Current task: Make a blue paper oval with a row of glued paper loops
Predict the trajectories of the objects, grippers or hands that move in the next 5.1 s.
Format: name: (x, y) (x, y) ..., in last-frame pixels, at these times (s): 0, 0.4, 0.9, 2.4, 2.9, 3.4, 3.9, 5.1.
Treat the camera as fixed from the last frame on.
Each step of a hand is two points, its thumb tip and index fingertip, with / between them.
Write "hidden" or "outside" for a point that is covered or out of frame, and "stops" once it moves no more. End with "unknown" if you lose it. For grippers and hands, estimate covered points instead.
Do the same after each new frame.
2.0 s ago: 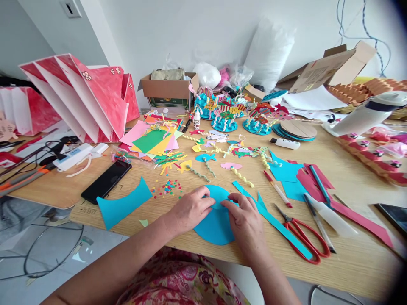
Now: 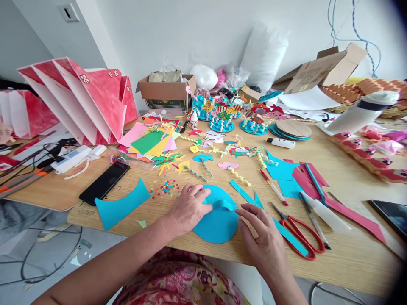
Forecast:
looped blue paper strip: (220, 205) (215, 204) stops
left hand: (210, 210)/(208, 209) (196, 196)/(205, 196) (198, 230)/(207, 228) (197, 230)/(208, 227) (198, 229)/(209, 228) (198, 228)/(208, 228) (203, 228)/(212, 228) (188, 210)/(200, 209)
right hand: (242, 219)/(235, 211) (235, 230)/(226, 220) (218, 222)/(209, 208) (218, 221)/(210, 206) (218, 222)/(209, 207) (238, 222)/(230, 216) (244, 217)/(233, 205) (237, 215)/(235, 217)

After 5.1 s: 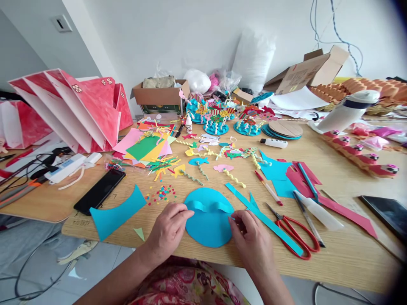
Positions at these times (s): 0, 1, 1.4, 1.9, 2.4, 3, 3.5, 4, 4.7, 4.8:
looped blue paper strip: (209, 207) (206, 207) (206, 207) (205, 206) (218, 206) (218, 203) (219, 205) stops
left hand: (184, 216)/(196, 214) (180, 219)/(189, 219) (179, 218)/(188, 218) (178, 215)/(189, 213) (206, 211)/(214, 205) (216, 200)/(227, 198) (219, 201)/(228, 200) (217, 206)/(227, 205) stops
right hand: (233, 218)/(231, 221) (213, 223)/(207, 208) (214, 223)/(207, 209) (216, 223)/(210, 215) (226, 211)/(224, 210) (225, 210)/(223, 209) (231, 215)/(228, 213) (238, 214)/(232, 212) (228, 212)/(227, 212) (228, 211)/(227, 211)

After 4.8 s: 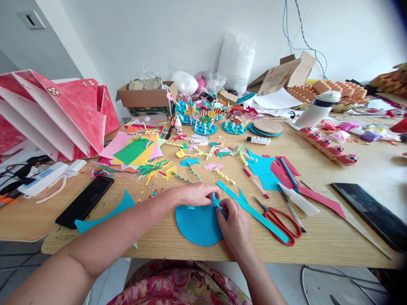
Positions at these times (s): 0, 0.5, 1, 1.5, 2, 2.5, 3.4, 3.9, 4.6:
left hand: (209, 202)/(218, 202) (203, 203)/(215, 207) (204, 204)/(214, 206) (203, 205)/(214, 209) (204, 205)/(213, 209) (204, 205)/(212, 209) (205, 204)/(213, 207) (206, 205)/(213, 209) (203, 199)/(208, 201)

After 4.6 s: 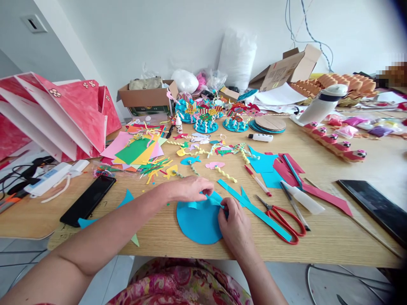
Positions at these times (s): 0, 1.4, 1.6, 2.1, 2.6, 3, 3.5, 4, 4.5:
looped blue paper strip: (211, 201) (201, 205) (201, 205) (201, 205) (202, 205) (202, 204) stops
left hand: (204, 197)/(209, 200) (186, 235)/(194, 229) (186, 235)/(194, 229) (183, 235)/(192, 229) (184, 233)/(193, 228) (199, 230)/(209, 223) (204, 223)/(213, 214) (206, 222)/(213, 218) (210, 222)/(214, 218)
right hand: (224, 209)/(220, 207) (209, 222)/(200, 206) (210, 222)/(200, 206) (209, 222)/(200, 206) (212, 220)/(203, 211) (226, 213)/(220, 210) (221, 208)/(218, 206) stops

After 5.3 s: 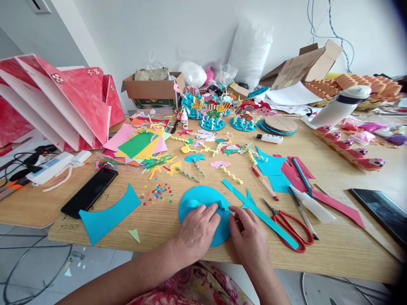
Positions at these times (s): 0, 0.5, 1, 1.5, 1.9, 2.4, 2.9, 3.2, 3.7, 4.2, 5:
left hand: (214, 222)/(217, 220) (216, 223)/(220, 219) (208, 232)/(214, 228) (187, 217)/(195, 216) (177, 213)/(185, 208) (178, 217)/(186, 213) (175, 219)/(187, 214) (175, 219)/(187, 215) stops
right hand: (233, 215)/(228, 210) (226, 211)/(218, 206) (227, 214)/(220, 208) (222, 209)/(216, 204) (209, 217)/(203, 210) (209, 218)/(204, 205) (212, 218)/(204, 206) (212, 218)/(204, 206) (211, 218)/(203, 207) stops

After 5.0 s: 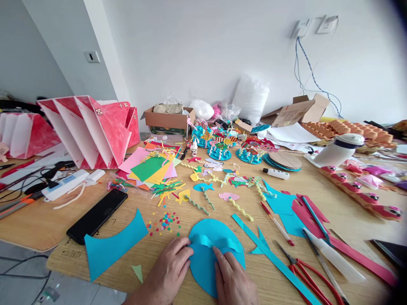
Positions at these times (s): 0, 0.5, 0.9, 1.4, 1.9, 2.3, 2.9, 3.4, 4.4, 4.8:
looped blue paper strip: (214, 243) (215, 244) (228, 244) (229, 243) (227, 246) (226, 245) (230, 245) (226, 244) (218, 243) (231, 245)
translucent white glue bottle: (337, 259) (337, 259) (337, 259) (337, 259) (337, 259) (337, 259) (335, 256) (340, 257) outside (287, 297)
left hand: (183, 258)/(195, 257) (184, 255)/(194, 256) (213, 251)/(222, 243) (222, 243)/(225, 240) (227, 239)/(222, 243) (227, 238)/(222, 243) (226, 240)/(223, 243) (287, 262)/(293, 265) (263, 225)/(263, 228) (227, 252)/(226, 242)
right hand: (220, 265)/(212, 249) (242, 267)/(233, 260) (238, 251)/(236, 249) (256, 265)/(249, 263) (244, 258)/(237, 254) (331, 280)/(329, 282) (333, 261)/(339, 257) (335, 259)/(340, 259) outside (278, 296)/(281, 283)

